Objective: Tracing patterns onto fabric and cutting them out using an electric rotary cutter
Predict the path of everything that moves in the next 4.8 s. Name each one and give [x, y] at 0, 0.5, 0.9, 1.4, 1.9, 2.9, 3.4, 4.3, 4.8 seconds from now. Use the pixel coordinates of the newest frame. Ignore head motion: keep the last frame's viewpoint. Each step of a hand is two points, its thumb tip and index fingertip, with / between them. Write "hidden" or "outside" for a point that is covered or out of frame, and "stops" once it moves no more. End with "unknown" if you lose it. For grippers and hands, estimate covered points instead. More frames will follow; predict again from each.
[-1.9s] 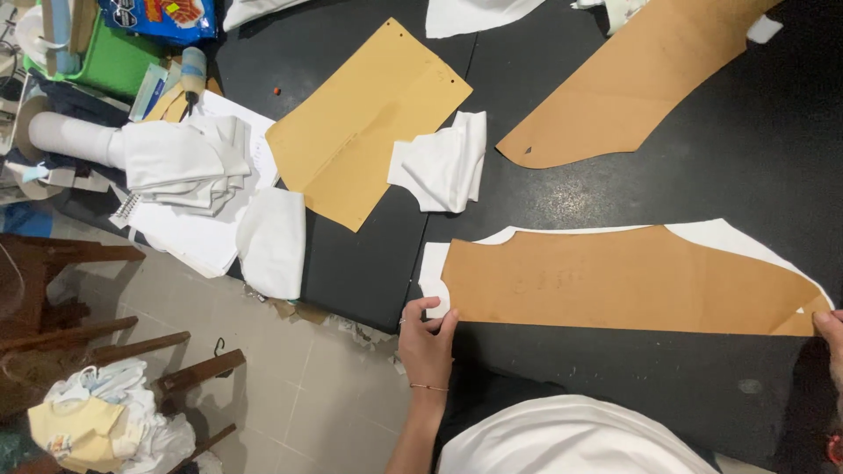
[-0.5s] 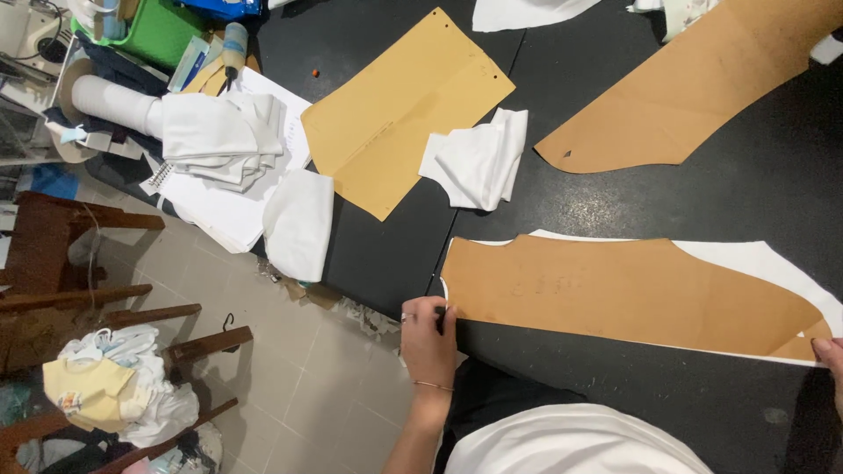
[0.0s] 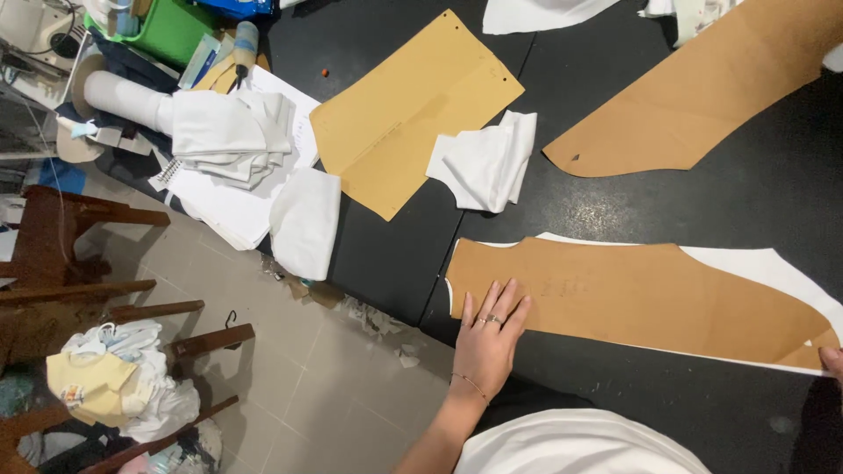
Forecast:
long brown cardboard pattern: [630, 298] [624, 296] [623, 297] [634, 299] [635, 299] [632, 296] [634, 295] [629, 295] [603, 287]
left hand: [517, 323]/[528, 302] [515, 324]/[525, 297] [514, 327]/[528, 299] [523, 326]/[538, 303] [512, 325]/[535, 302] [510, 323]/[537, 300] [506, 328]/[540, 302] [549, 313]/[548, 315] [696, 325]/[706, 273]

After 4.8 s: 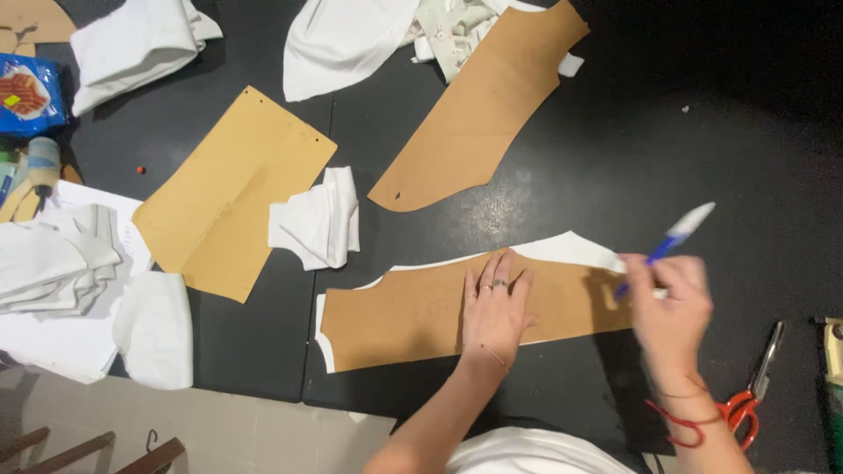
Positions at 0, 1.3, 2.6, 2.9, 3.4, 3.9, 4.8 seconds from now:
long brown cardboard pattern: [454, 308] [474, 302] [477, 310] [468, 312] [483, 310] [486, 306] [479, 303]
blue pen with white cap: [665, 248] [710, 345] [469, 272] [469, 274] [387, 292] [344, 308] [294, 311]
left hand: [536, 318]/[528, 272] [590, 388]/[651, 307] [435, 350]/[406, 297] [401, 353]/[377, 316] [390, 357]/[340, 312] [408, 399]/[356, 337] [383, 391]/[352, 340]
right hand: [631, 261]/[629, 261] [678, 325]/[677, 313] [453, 272]/[454, 272] [453, 273]/[452, 270] [365, 296]/[364, 293] [325, 327]/[325, 321] [284, 322]/[294, 328]

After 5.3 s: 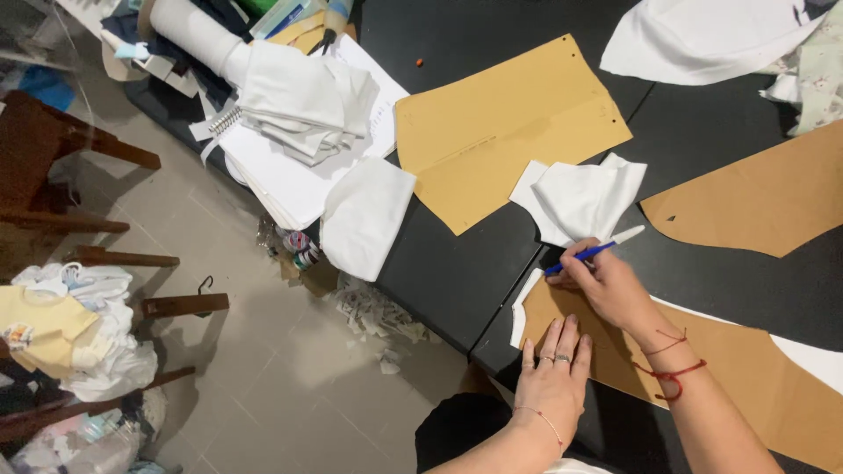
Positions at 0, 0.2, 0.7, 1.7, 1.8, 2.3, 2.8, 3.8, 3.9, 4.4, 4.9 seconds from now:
long brown cardboard pattern: [718, 371] [697, 368] [712, 359] [842, 220] outside stops
long white fabric piece: [811, 361] [811, 361] [811, 361] [811, 361] [811, 361] [811, 361] [811, 361] [681, 355] stops
blue pen with white cap: [593, 252] [692, 295] outside outside stops
left hand: [571, 398]/[585, 337] [565, 364]/[568, 336] [590, 341]/[568, 329] [757, 237]/[733, 190] [809, 285]/[816, 245] outside outside outside stops
right hand: [567, 257]/[564, 264] [649, 297]/[638, 302] outside outside outside outside outside outside outside outside outside

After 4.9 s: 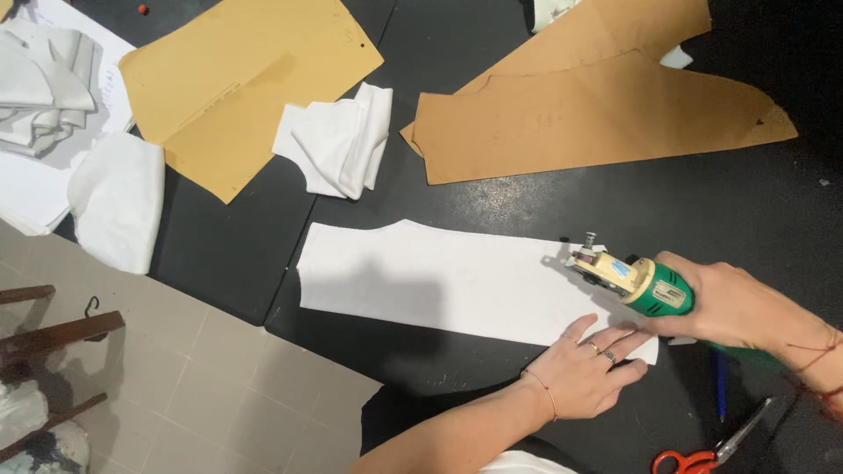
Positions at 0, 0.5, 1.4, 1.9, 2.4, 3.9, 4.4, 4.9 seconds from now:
long white fabric piece: [474, 282] [472, 283] [473, 287] [494, 338] [486, 335] [483, 335] [487, 326] [488, 322]
green electric rotary cutter: [648, 284] [610, 266] [764, 433] [681, 406] [648, 374] [566, 318] [538, 296] [511, 272]
left hand: [620, 389]/[642, 366] [621, 388]/[642, 367] [587, 417]/[614, 412] outside [540, 398]/[556, 382] [534, 395]/[548, 378] [538, 392]/[552, 376] [534, 386]/[547, 378]
right hand: [643, 327]/[658, 293] [607, 308]/[621, 275] [729, 465]/[756, 427] [677, 452]/[686, 400] [651, 422]/[652, 368] [569, 364]/[575, 316] [536, 340]/[547, 299] [507, 314]/[519, 268]

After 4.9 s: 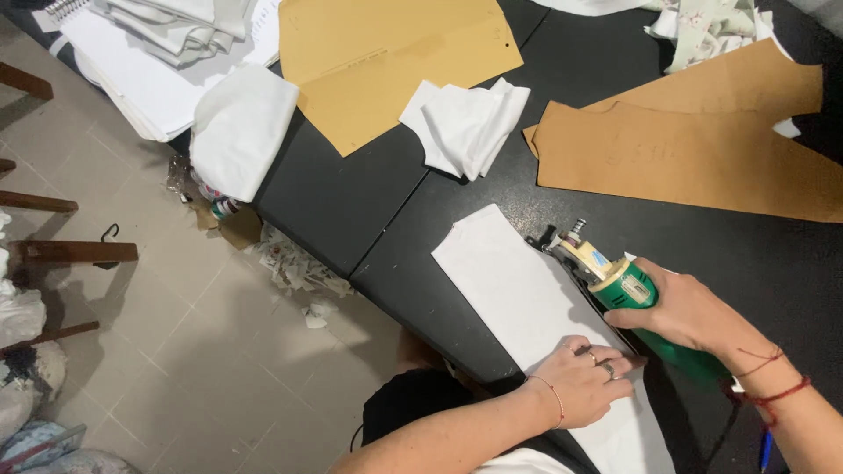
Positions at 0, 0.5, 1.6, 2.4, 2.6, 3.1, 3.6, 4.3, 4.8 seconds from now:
long white fabric piece: [556, 329] [551, 332] [558, 322] [546, 314] [546, 316] [546, 316] [547, 317] [545, 318] [552, 326]
green electric rotary cutter: [616, 280] [629, 276] [696, 340] [612, 248] [619, 245] [601, 244] [586, 242] [556, 222] [578, 262]
left hand: [602, 395]/[614, 391] [529, 286]/[536, 269] [513, 262]/[518, 253] [547, 304]/[550, 275] [546, 303]/[548, 276] [548, 308]/[552, 277] [552, 305]/[553, 283] [549, 303]/[551, 280] [546, 338]/[549, 292]
right hand: [610, 318]/[620, 279] [647, 316]/[640, 280] [690, 378]/[701, 337] [637, 285]/[618, 245] [644, 282]/[629, 246] [626, 279]/[610, 242] [601, 280]/[598, 246] [560, 256]/[566, 229] [572, 296]/[585, 250]

